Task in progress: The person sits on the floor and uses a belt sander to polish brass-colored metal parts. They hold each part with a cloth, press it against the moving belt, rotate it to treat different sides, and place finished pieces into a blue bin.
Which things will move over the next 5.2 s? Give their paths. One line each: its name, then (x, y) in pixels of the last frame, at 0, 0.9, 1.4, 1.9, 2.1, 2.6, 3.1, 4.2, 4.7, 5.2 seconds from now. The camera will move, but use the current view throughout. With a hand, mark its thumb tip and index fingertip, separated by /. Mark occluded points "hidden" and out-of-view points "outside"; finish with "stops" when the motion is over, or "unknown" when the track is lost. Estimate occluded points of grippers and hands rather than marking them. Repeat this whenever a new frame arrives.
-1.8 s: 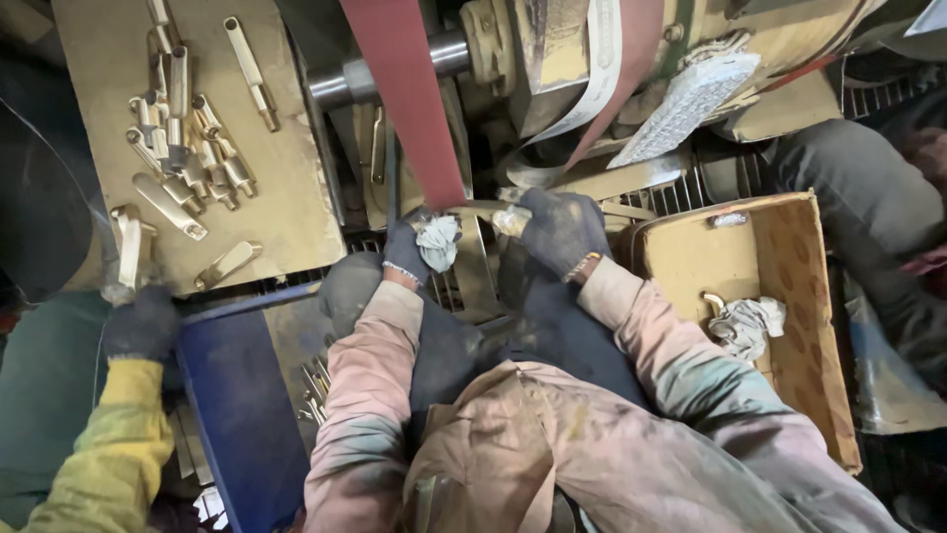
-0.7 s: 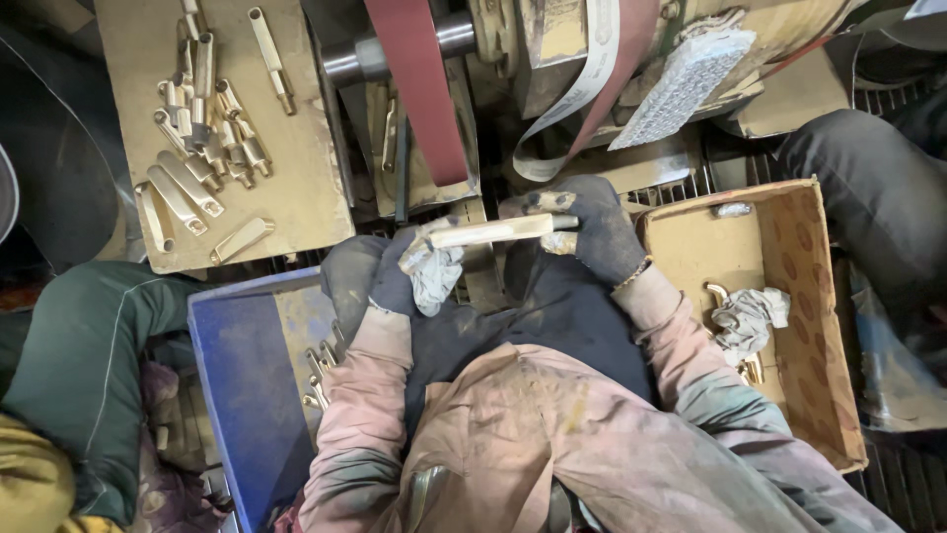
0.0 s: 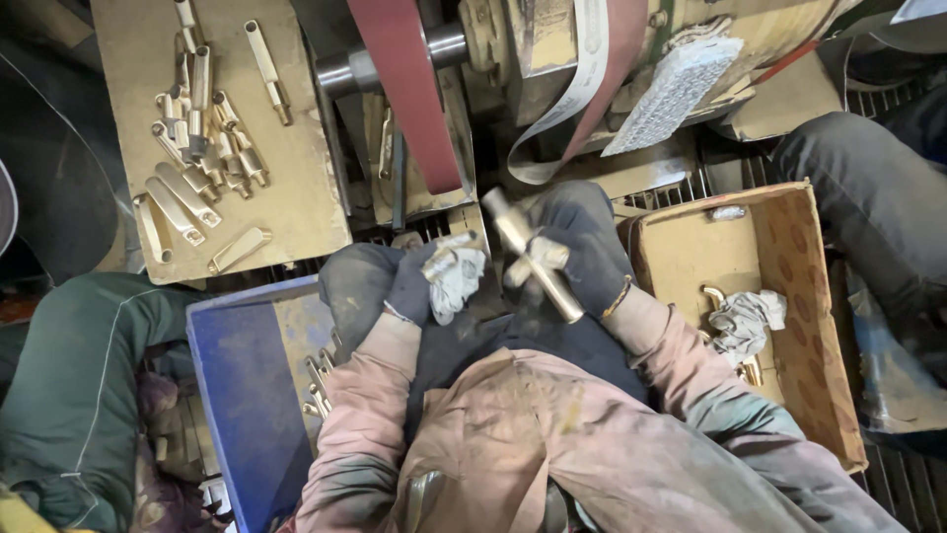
brass lever handle with threaded end: (534, 258) (491, 251) (483, 209) (464, 204) (466, 202) (463, 205) (480, 204) (466, 201) (453, 205) (498, 267)
crumpled pale grey cloth: (456, 281) (434, 270) (446, 234) (439, 234) (442, 234) (440, 236) (449, 239) (444, 236) (431, 244) (440, 297)
left hand: (444, 249)/(466, 242) (425, 235)/(444, 226) (436, 207)/(445, 199) (433, 216)/(444, 212) (430, 210)/(441, 205) (433, 215)/(441, 213) (437, 207)/(447, 205) (429, 208)/(438, 208) (414, 214)/(428, 211) (418, 247)/(451, 236)
right hand: (536, 245)/(524, 254) (522, 282)/(526, 249) (503, 229)/(528, 217) (477, 215)/(493, 199) (484, 214)/(498, 193) (473, 217)/(491, 200) (508, 205)/(513, 200) (494, 197)/(499, 202) (488, 208)/(496, 213) (546, 303)/(543, 261)

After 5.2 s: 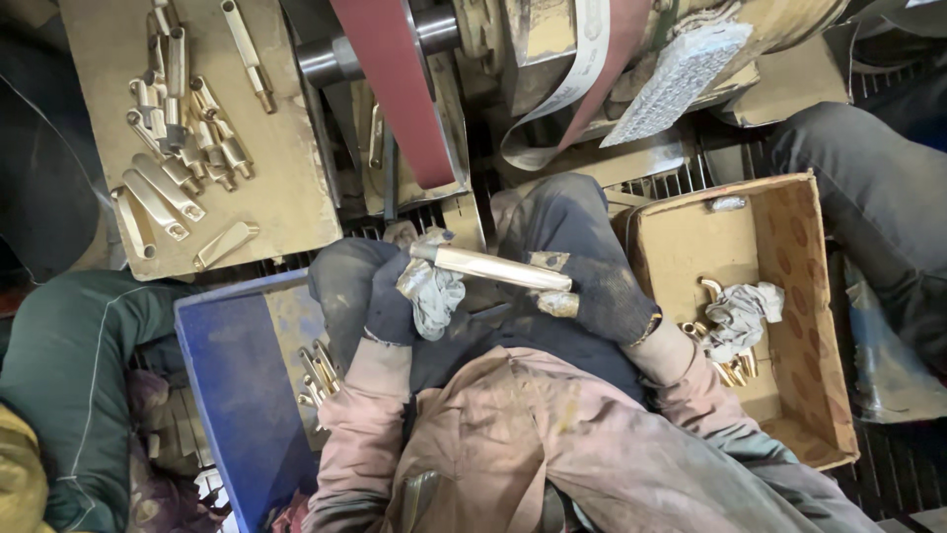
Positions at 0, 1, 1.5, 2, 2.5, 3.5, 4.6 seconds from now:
brass lever handle with threaded end: (493, 266) (455, 198) (467, 203) (481, 194) (461, 195) (480, 226) (479, 208)
crumpled pale grey cloth: (435, 298) (435, 234) (437, 238) (449, 228) (439, 232) (430, 262) (447, 240)
left hand: (411, 247)/(445, 235) (420, 211)/(432, 206) (418, 209)/(430, 204) (429, 209)/(439, 203) (429, 219)/(441, 215) (414, 219)/(434, 214) (430, 208)/(439, 204)
right hand: (543, 303)/(539, 261) (474, 193)/(492, 189) (506, 205)/(510, 218) (520, 197)/(519, 195) (488, 185)/(492, 202) (526, 254)/(521, 217) (511, 222)/(519, 233)

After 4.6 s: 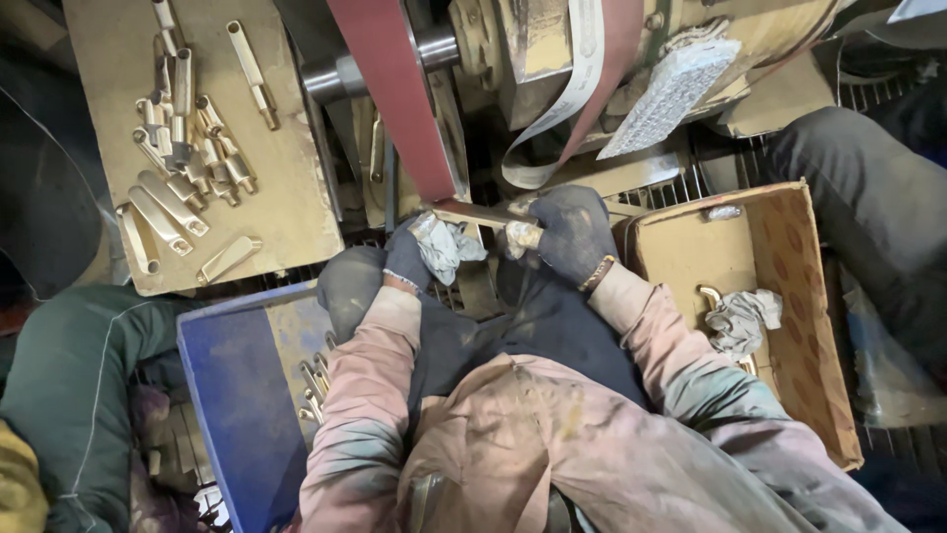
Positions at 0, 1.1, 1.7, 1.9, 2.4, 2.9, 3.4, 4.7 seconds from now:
brass lever handle with threaded end: (476, 216) (441, 246) (315, 342) (298, 359) hidden hidden hidden hidden
brass lever handle with threaded end: (182, 101) (182, 101) (182, 101) (182, 101) (182, 101) (182, 101) (182, 101) (212, 119)
crumpled pale grey cloth: (445, 247) (408, 279) (303, 386) (288, 404) (321, 435) (371, 475) (342, 430) (219, 147)
left hand: (428, 217)/(437, 212) (374, 241)/(395, 235) (245, 374)/(266, 346) (225, 399)/(240, 369) (290, 427)/(308, 408) (359, 432)/(371, 429) (331, 406)/(336, 405) (250, 160)/(234, 150)
right hand: (509, 230)/(517, 241) (490, 267)/(485, 234) (489, 253)/(494, 236) (488, 254)/(495, 237) (486, 254)/(490, 235) (483, 257)/(483, 236) (484, 256)/(492, 244) (466, 250)/(473, 255)

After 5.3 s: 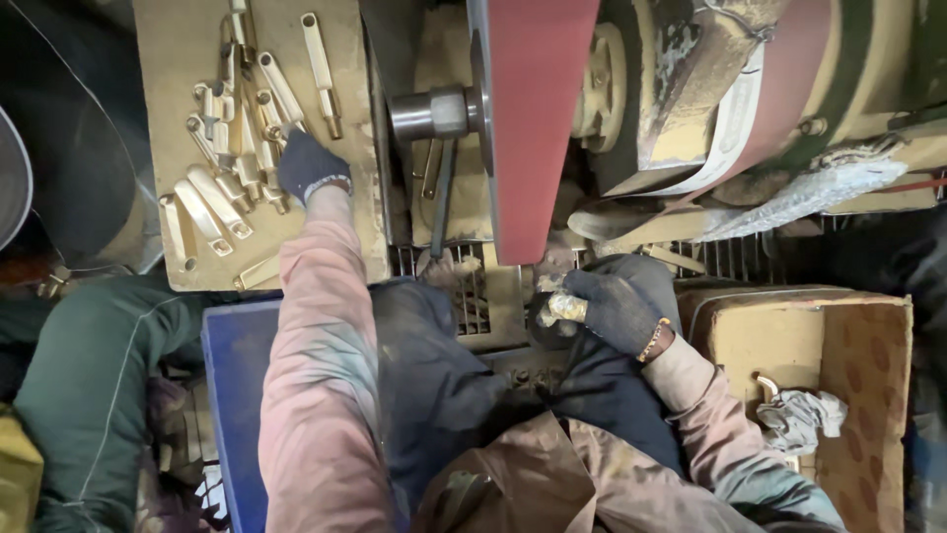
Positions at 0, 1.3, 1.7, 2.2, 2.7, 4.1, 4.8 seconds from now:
brass lever handle with threaded end: (286, 96) (590, 477) (654, 451) (585, 471) (583, 395) (558, 329) (598, 428)
crumpled pale grey cloth: (284, 139) (507, 458) (410, 400) (511, 401) (527, 354) (502, 308) (503, 362)
left hand: (321, 149)/(307, 140) (496, 432)/(506, 399) (432, 398)/(390, 359) (501, 377)/(513, 351) (533, 347)/(534, 318) (510, 289)/(516, 265) (501, 343)/(511, 309)
right hand: (554, 302)/(542, 286) (554, 446)/(528, 402) (596, 394)/(578, 372) (570, 440)/(546, 413) (552, 378)/(558, 339) (553, 333)/(540, 314) (601, 415)/(596, 366)

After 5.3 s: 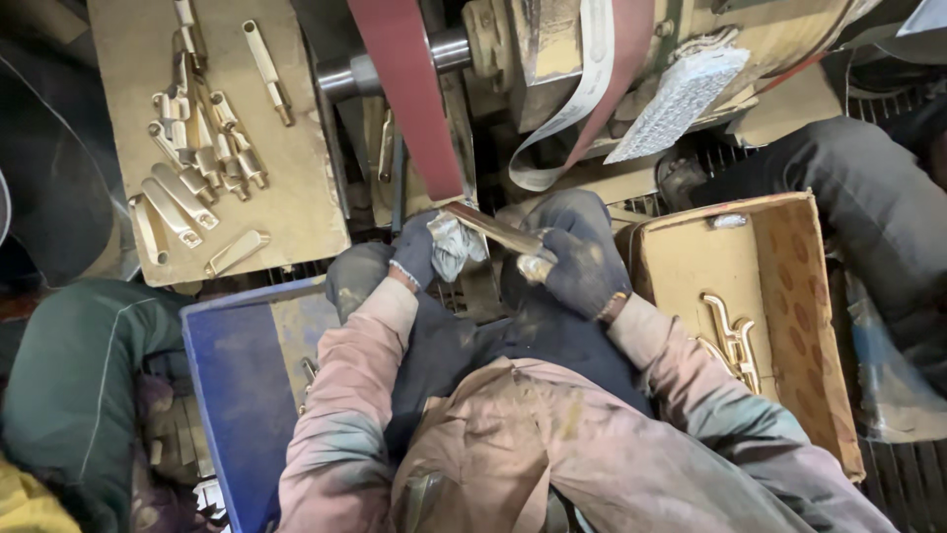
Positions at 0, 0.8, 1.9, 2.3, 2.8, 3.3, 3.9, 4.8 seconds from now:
brass lever handle with threaded end: (499, 232) (484, 216) (479, 239) (508, 264) (495, 221) (477, 219) (458, 214) (515, 289)
crumpled pale grey cloth: (456, 246) (453, 237) (430, 263) (449, 277) (459, 241) (445, 239) (434, 235) (454, 312)
left hand: (445, 216)/(454, 210) (431, 216)/(439, 202) (420, 238)/(429, 223) (443, 252)/(455, 227) (446, 212)/(454, 209) (451, 228)/(454, 224) (447, 229)/(444, 222) (443, 278)/(461, 259)
right hand: (525, 260)/(537, 237) (498, 221)/(517, 224) (513, 266)/(518, 242) (541, 303)/(544, 260) (515, 251)/(519, 213) (491, 238)/(506, 214) (466, 217)/(486, 205) (557, 322)/(558, 274)

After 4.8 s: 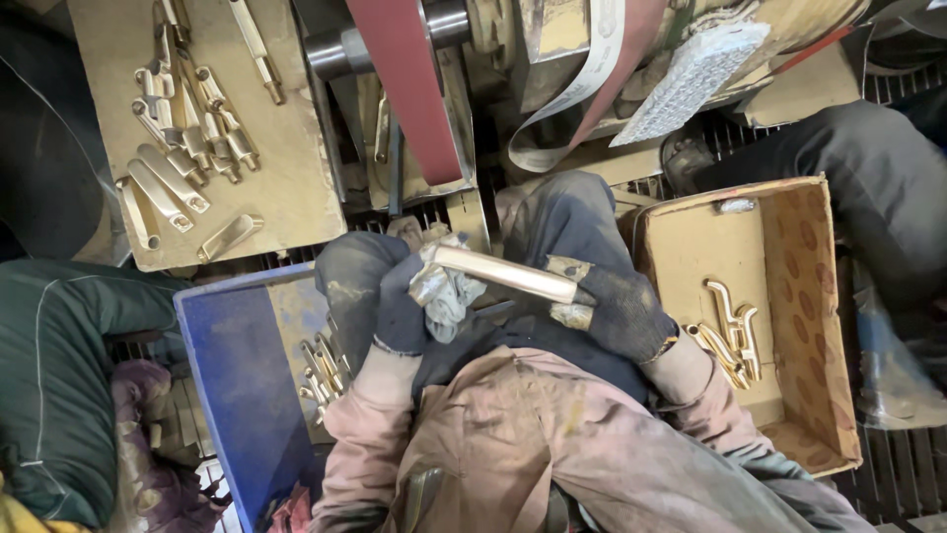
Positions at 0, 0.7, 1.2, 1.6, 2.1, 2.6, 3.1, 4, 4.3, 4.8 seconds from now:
brass lever handle with threaded end: (511, 277) (494, 203) (478, 199) (459, 197) (478, 230) (536, 268) (547, 291) (489, 227) (482, 199) (474, 197)
crumpled pale grey cloth: (448, 299) (456, 224) (450, 225) (438, 225) (424, 263) (452, 324) (464, 299) (432, 248) (442, 222) (447, 226)
left hand: (437, 264)/(456, 245) (446, 195)/(452, 188) (437, 205)/(437, 187) (423, 195)/(432, 192) (406, 232)/(424, 219) (450, 287)/(467, 269) (455, 282)/(469, 264) (422, 210)/(436, 206) (429, 193)/(442, 189) (427, 200)/(439, 193)
right hand: (554, 311)/(556, 262) (512, 228)/(530, 200) (502, 208)/(515, 199) (483, 194)/(493, 191) (514, 254)/(516, 221) (580, 282)/(567, 233) (549, 284)/(527, 279) (519, 249)/(533, 229) (504, 215)/(521, 204) (492, 205)/(513, 195)

